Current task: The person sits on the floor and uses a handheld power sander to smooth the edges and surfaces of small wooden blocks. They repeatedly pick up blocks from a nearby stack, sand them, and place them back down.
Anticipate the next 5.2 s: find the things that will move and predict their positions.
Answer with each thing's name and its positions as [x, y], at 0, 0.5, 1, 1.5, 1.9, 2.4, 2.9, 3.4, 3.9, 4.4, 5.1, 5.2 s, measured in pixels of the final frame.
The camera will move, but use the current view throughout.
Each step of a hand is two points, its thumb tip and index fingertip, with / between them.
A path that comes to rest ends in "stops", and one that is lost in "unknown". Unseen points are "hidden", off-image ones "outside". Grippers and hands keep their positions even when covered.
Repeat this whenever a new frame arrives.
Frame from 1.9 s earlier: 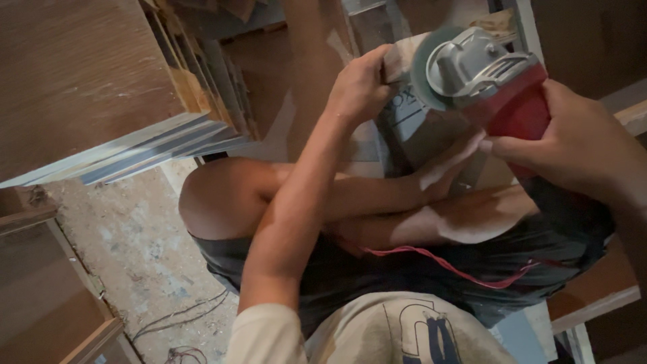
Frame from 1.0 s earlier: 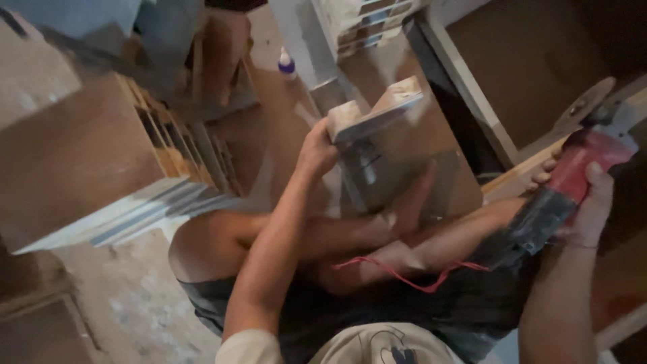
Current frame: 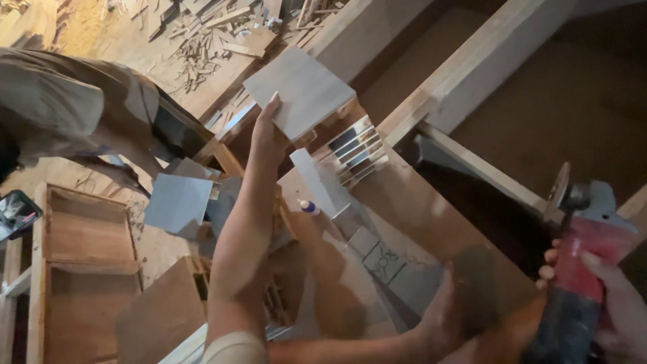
red and black angle grinder sander: [584, 258] [586, 270] hidden hidden hidden [574, 264] [577, 261] [591, 268] [584, 278] [495, 286] [401, 292] [403, 290]
wooden block with gray laminate panel: [299, 93] [314, 100] [321, 97] [321, 97] [321, 97] [321, 97] [321, 97] [321, 97] [321, 97] hidden hidden hidden
wooden block with gray laminate panel: [179, 204] [179, 204] [179, 204] [180, 191] [200, 201] [207, 207] [213, 200] [258, 229] [403, 231] [391, 245] stops
left hand: [276, 95]/[287, 94] [288, 94]/[285, 127] [249, 180]/[228, 172] [217, 211]/[200, 215] [228, 208]/[220, 201] [188, 196]/[168, 212] [182, 189]/[183, 193] [228, 217]/[218, 213] [371, 251]/[370, 247] [368, 272]/[372, 261] [373, 276]/[368, 259] [374, 275]/[370, 264]
right hand: [582, 253]/[559, 244] [584, 263]/[560, 255] [547, 259]/[536, 255] [537, 255]/[529, 253] [537, 258]/[530, 254] [551, 258]/[545, 255] [569, 258]/[560, 252] [581, 264]/[566, 258] [584, 281]/[570, 273] [484, 314]/[491, 285] [399, 321]/[410, 283] [403, 320]/[415, 281]

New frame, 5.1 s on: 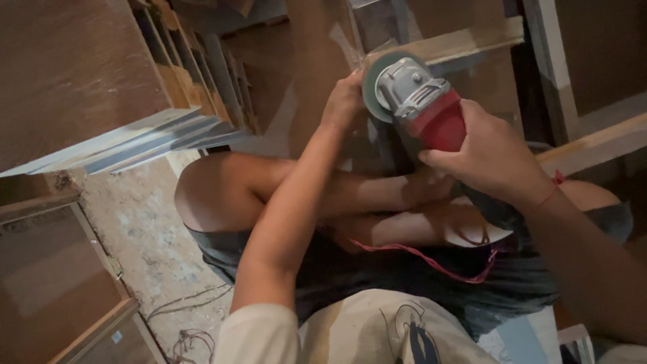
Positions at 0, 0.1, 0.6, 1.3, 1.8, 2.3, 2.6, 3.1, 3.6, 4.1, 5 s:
red and black angle grinder sander: [440, 123] [442, 122] [516, 116] [571, 108] [437, 120] [484, 115] [497, 117] [434, 126] [526, 118] [528, 115] [550, 104]
wooden block with gray laminate panel: [445, 53] [447, 52] [434, 60] [415, 62] [443, 52] [428, 54] [426, 60] [435, 47] [421, 60] [413, 62] [414, 59]
left hand: [382, 93]/[383, 70] [380, 93]/[379, 77] [373, 88]/[371, 78] [361, 93]/[366, 74] [378, 99]/[376, 81] [370, 88]/[371, 78] [370, 90]/[370, 81] [368, 89]/[370, 72] [370, 90]/[373, 71] [369, 91]/[374, 76] [362, 95]/[367, 87]
right hand: [427, 157]/[452, 116] [430, 157]/[458, 115] [489, 147]/[525, 103] [538, 129]/[566, 112] [425, 155]/[450, 115] [467, 150]/[505, 109] [473, 149]/[507, 111] [425, 160]/[455, 116] [499, 143]/[534, 106] [493, 143]/[530, 105] [519, 130]/[563, 108]

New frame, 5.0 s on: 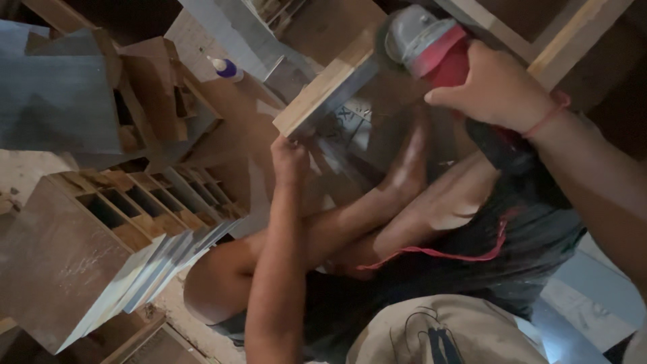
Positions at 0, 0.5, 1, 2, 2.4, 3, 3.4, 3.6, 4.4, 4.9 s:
red and black angle grinder sander: [447, 66] [383, 121] [412, 98] [385, 115] [346, 136] [436, 69] [535, 43] [588, 37] [544, 43] [474, 83]
wooden block with gray laminate panel: [332, 85] [326, 83] [324, 97] [333, 77] [339, 70] [331, 80] [337, 78] [349, 72] [329, 70] [322, 79]
left hand: [307, 135]/[308, 126] [306, 135]/[305, 125] [307, 137]/[306, 128] [308, 129]/[308, 115] [309, 130]/[307, 118] [304, 127]/[303, 116] [307, 130]/[280, 101] [289, 123]/[262, 93] [318, 105]/[302, 77] [305, 124]/[289, 106]
right hand: [432, 102]/[464, 61] [383, 150]/[401, 110] [406, 135]/[428, 100] [382, 150]/[399, 110] [348, 170]/[365, 129] [424, 104]/[453, 54] [513, 48]/[521, 37] [573, 38]/[564, 31] [531, 49]/[531, 26] [460, 103]/[460, 82]

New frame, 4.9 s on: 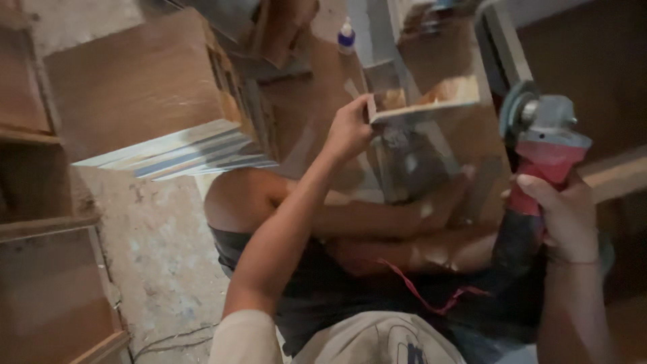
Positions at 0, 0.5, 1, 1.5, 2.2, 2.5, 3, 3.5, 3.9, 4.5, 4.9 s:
red and black angle grinder sander: [541, 174] [468, 188] [451, 179] [535, 175] [616, 192] [612, 185] [515, 186] [439, 168] [449, 167] [517, 171] [561, 175]
wooden block with gray laminate panel: [423, 103] [434, 116] [433, 115] [425, 121] [458, 105] [487, 90] [436, 114] [444, 115] [437, 115] [427, 121] [428, 120]
left hand: [385, 127]/[382, 107] [386, 136]/[392, 116] [388, 134]/[396, 115] [388, 137]/[394, 116] [470, 120]/[473, 75] [450, 113]/[451, 85] [392, 130]/[391, 114] [393, 133]/[392, 114] [384, 135]/[386, 116] stops
right hand: [523, 182]/[528, 168] [448, 214]/[473, 178] [433, 203]/[463, 166] [507, 192]/[543, 161] [608, 190]/[602, 183] [599, 187]/[597, 180] [492, 197]/[509, 174] [425, 193]/[449, 162] [432, 190]/[459, 162] [495, 186]/[525, 161] [532, 181]/[550, 174]

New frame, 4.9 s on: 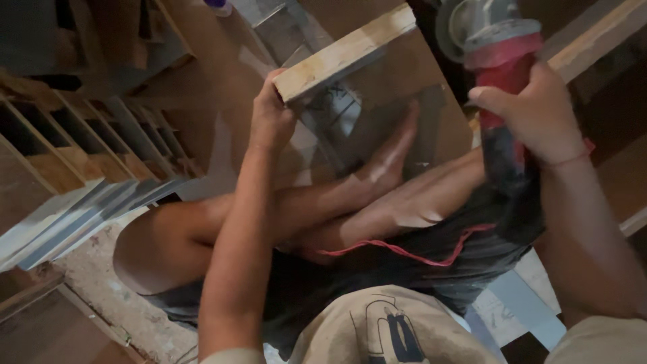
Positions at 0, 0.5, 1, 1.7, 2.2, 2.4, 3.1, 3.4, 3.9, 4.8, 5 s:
red and black angle grinder sander: [504, 76] [368, 129] [414, 102] [577, 72] [592, 78] [603, 71] [432, 118] [385, 121] [456, 85] [445, 69] [404, 77]
wooden block with gray laminate panel: [346, 57] [359, 43] [344, 48] [358, 48] [382, 37] [403, 6] [365, 37] [373, 38] [354, 49] [341, 41] [381, 11]
left hand: [305, 93]/[296, 73] [309, 86]/[304, 68] [306, 89]/[298, 71] [316, 100]/[269, 39] [401, 40]/[387, 17] [386, 54]/[374, 18] [339, 82]/[335, 52] [330, 75]/[333, 50] [337, 84]/[331, 48] [335, 79]/[324, 47] [329, 79]/[322, 48]
right hand: [475, 95]/[493, 77] [360, 162]/[379, 111] [399, 135]/[427, 93] [560, 78]/[558, 64] [588, 77]/[575, 64] [590, 76]/[581, 66] [413, 159]/[433, 107] [380, 161]/[403, 101] [436, 127]/[472, 70] [428, 117]/[450, 59] [396, 129]/[417, 76]

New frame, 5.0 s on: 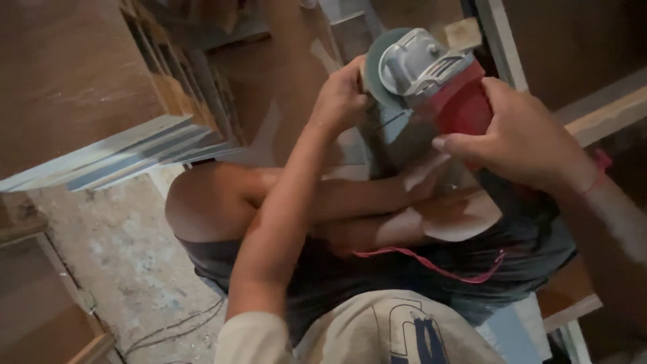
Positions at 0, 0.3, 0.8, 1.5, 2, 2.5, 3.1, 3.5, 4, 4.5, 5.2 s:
red and black angle grinder sander: [460, 104] [470, 103] [500, 95] [499, 88] [500, 78] [476, 89] [483, 93] [500, 96] [473, 98] [487, 92] [504, 80]
wooden block with gray laminate panel: [440, 45] [382, 69] [400, 62] [396, 61] [392, 59] [379, 67] [383, 64] [394, 60] [375, 64] [384, 63] [395, 57]
right hand: [443, 148]/[469, 107] [454, 143]/[484, 96] [478, 136]/[506, 87] [477, 129]/[508, 79] [478, 124]/[508, 70] [466, 132]/[491, 85] [471, 137]/[493, 87] [482, 138]/[511, 87] [465, 141]/[488, 92] [474, 137]/[499, 86] [485, 124]/[511, 76]

